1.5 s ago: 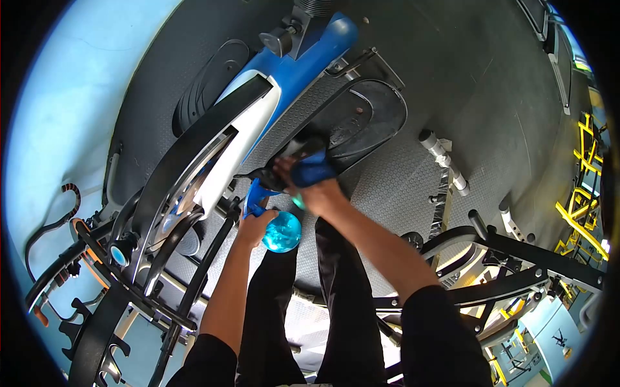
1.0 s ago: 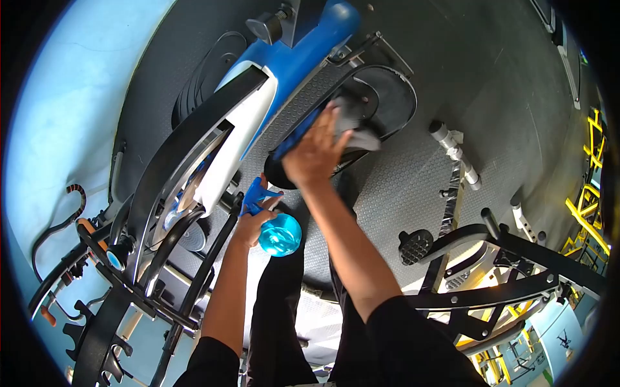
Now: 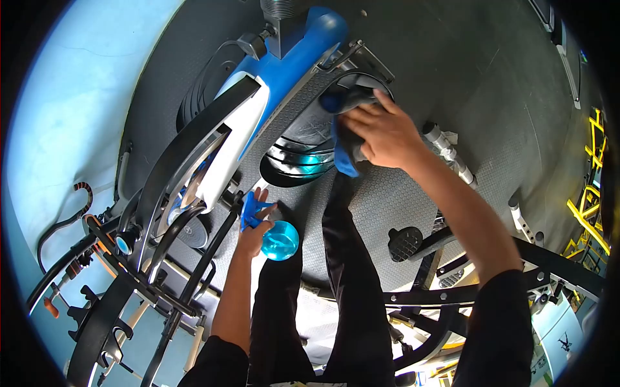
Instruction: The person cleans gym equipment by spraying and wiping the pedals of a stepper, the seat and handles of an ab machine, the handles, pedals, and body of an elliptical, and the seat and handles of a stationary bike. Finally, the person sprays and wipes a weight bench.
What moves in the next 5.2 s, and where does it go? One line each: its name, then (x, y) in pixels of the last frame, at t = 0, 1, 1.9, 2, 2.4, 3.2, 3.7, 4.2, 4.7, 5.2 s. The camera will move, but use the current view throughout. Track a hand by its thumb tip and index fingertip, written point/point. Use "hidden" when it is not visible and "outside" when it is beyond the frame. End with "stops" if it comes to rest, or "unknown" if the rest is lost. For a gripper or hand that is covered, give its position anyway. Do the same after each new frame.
blue spray bottle: (275, 234) (258, 266) (340, 337) (372, 363) hidden hidden hidden hidden hidden outside
blue and grey cleaning cloth: (347, 131) (289, 151) (377, 263) (426, 272) hidden hidden hidden hidden hidden (157, 20)
left hand: (269, 228)/(258, 191) (259, 259)/(250, 223) (351, 322)/(352, 261) (382, 349)/(393, 284) unknown
right hand: (357, 138)/(349, 119) (271, 176)/(283, 163) (406, 257)/(387, 255) (463, 266)/(445, 261) unknown

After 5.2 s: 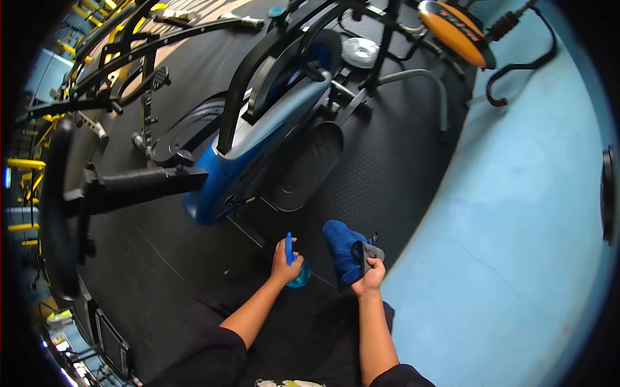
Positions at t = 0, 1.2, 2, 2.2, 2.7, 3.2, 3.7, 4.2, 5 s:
blue spray bottle: (295, 268) (293, 232) (289, 235) (287, 238) (287, 236) (287, 234) (256, 241) (251, 233) (260, 241)
blue and grey cleaning cloth: (349, 252) (317, 154) (304, 170) (289, 186) (297, 182) (313, 169) (299, 140) (311, 176) (298, 226)
left hand: (298, 256)/(294, 240) (292, 225)/(283, 215) (288, 228)/(275, 210) (284, 230)/(277, 214) (285, 231)/(273, 208) (287, 227)/(274, 208) (260, 237)/(250, 203) (252, 229)/(239, 197) (266, 233)/(256, 195)
right hand: (369, 259)/(357, 246) (293, 171)/(297, 159) (285, 186)/(295, 172) (276, 208)/(275, 195) (304, 201)/(292, 186) (313, 189)/(323, 165) (292, 145)/(315, 135) (321, 177)/(307, 172) (302, 222)/(298, 222)

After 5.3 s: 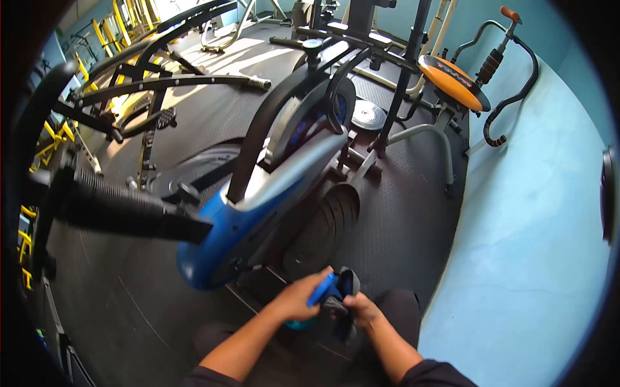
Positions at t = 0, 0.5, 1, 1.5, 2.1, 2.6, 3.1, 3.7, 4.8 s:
blue spray bottle: (312, 304) (326, 376) hidden hidden hidden hidden (32, 137) (51, 110) (194, 8)
blue and grey cleaning cloth: (342, 298) (361, 338) hidden hidden hidden hidden hidden (93, 14) outside
left hand: (321, 308)/(329, 270) (341, 381)/(352, 351) unknown
right hand: (346, 299)/(331, 297) (362, 357)/(378, 339) unknown

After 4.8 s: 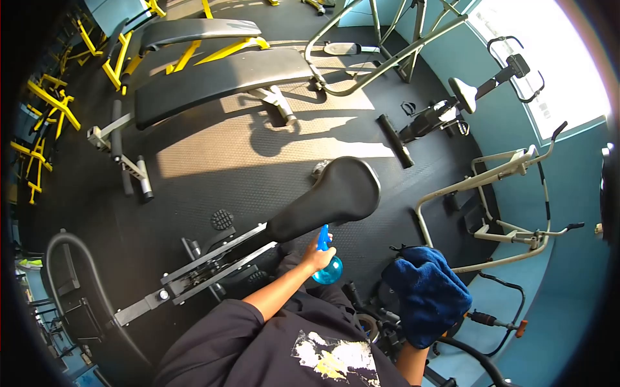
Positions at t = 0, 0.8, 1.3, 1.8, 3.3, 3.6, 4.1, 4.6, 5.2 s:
blue spray bottle: (326, 262) (319, 260) (345, 278) (334, 251) (334, 282) (322, 310) (248, 383) outside outside
blue and grey cleaning cloth: (426, 293) (339, 183) (272, 224) (345, 169) (304, 213) (267, 237) (173, 346) (134, 366) (129, 375)
left hand: (332, 247)/(330, 241) (318, 254)/(305, 239) (341, 276)/(321, 270) (329, 246)/(314, 234) (329, 277)/(308, 275) (315, 304)/(295, 307) (243, 379)/(217, 384) outside outside
right hand: (390, 317)/(384, 303) (346, 217)/(338, 179) (281, 247)/(259, 234) (345, 174)/(344, 155) (324, 232)/(308, 215) (270, 255)/(261, 247) (192, 348)/(187, 345) (176, 381)/(158, 377) (147, 384)/(133, 381)

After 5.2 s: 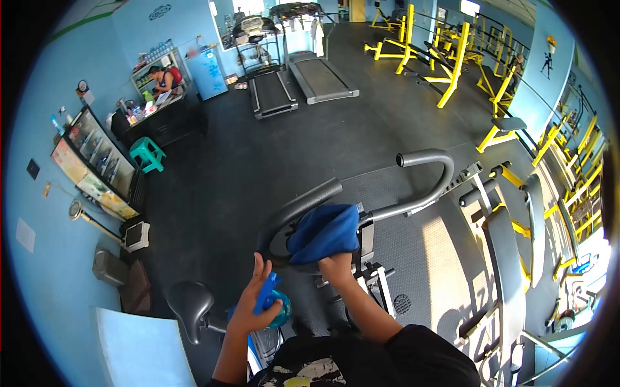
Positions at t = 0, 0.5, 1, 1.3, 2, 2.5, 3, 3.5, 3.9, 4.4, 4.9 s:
blue spray bottle: (273, 305) (257, 302) (240, 304) (241, 302) (259, 318) (268, 317) (298, 328) (323, 332) (299, 345) (328, 317) (306, 338)
blue and grey cleaning cloth: (324, 233) (285, 218) (276, 222) (280, 264) (327, 239) (270, 217) (450, 192) (433, 158) (434, 173) (436, 171) (388, 208)
left hand: (277, 303)/(267, 261) (262, 301)/(268, 274) (244, 304)/(244, 270) (247, 301)/(250, 271) (262, 317)/(262, 288) (272, 313)/(267, 283) (301, 326)/(299, 297) (326, 330)/(320, 305) (295, 339)/(285, 315) (330, 315)/(325, 288) (318, 332)/(313, 306)
right hand: (311, 256)/(313, 235) (292, 199)/(288, 194) (291, 202)/(291, 203) (272, 270)/(278, 252) (307, 267)/(310, 245) (301, 189)/(291, 197) (423, 208)/(443, 181) (405, 170)/(406, 151) (428, 167)/(440, 150) (425, 164)/(429, 152) (404, 196)/(407, 201)

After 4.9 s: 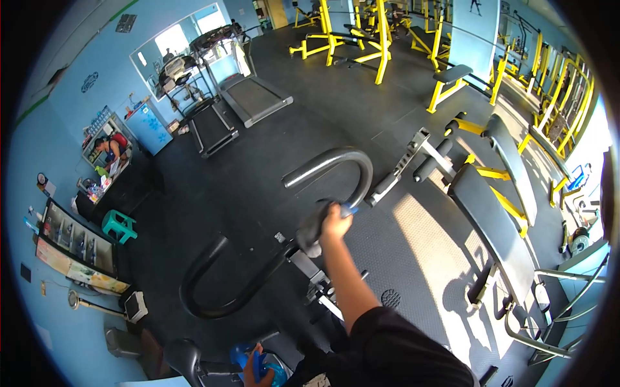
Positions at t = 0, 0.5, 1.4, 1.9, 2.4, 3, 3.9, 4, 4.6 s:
blue spray bottle: (270, 372) (274, 355) (242, 356) (259, 354) (279, 359) (286, 370) (324, 356) (326, 352) (345, 336)
blue and grey cleaning cloth: (320, 223) (302, 243) (308, 270) (313, 279) (308, 286) (308, 258) (361, 303) (363, 306) (369, 308)
left hand: (280, 365)/(268, 342) (268, 348)/(261, 330) (244, 355)/(248, 335) (261, 352)/(265, 331) (280, 360)/(282, 338) (289, 371)/(287, 348) (325, 355)/(334, 336) (328, 351)/(337, 333) (345, 337)/(351, 320)
right hand: (331, 204)/(339, 207) (294, 257)/(305, 248) (292, 281)/(301, 266) (324, 291)/(324, 279) (299, 282)/(309, 270) (292, 266)/(299, 250) (364, 301)/(364, 300) (362, 303)/(363, 302) (370, 312)/(369, 312)

